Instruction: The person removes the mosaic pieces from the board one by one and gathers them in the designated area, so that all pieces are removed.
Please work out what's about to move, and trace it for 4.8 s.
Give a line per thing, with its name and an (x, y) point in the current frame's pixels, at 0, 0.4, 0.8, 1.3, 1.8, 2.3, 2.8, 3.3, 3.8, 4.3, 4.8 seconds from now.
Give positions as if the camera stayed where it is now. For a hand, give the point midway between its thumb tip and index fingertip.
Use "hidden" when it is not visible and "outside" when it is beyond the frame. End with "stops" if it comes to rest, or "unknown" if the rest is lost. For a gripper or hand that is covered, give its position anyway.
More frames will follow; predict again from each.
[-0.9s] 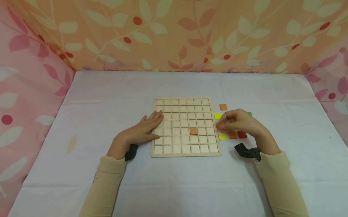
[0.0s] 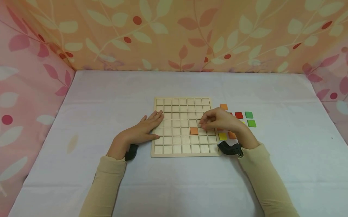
orange square mosaic tile: (194, 131) (194, 131) (194, 131) (194, 131) (194, 131) (194, 131) (194, 131) (194, 131) (195, 131) (200, 131) (203, 132)
right hand: (201, 127) (196, 129) (195, 130) (194, 131) (195, 131) (194, 130) (194, 130) (195, 130) (195, 129) (200, 130) (204, 131)

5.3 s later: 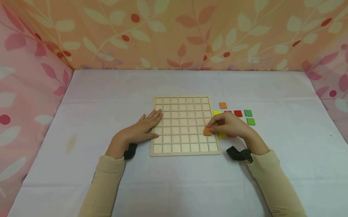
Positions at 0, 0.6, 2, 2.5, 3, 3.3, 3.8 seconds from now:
orange square mosaic tile: (208, 131) (217, 130) (231, 128) (236, 128) (241, 129) (245, 128) hidden
right hand: (208, 130) (218, 129) (232, 126) (237, 126) (243, 126) (246, 125) unknown

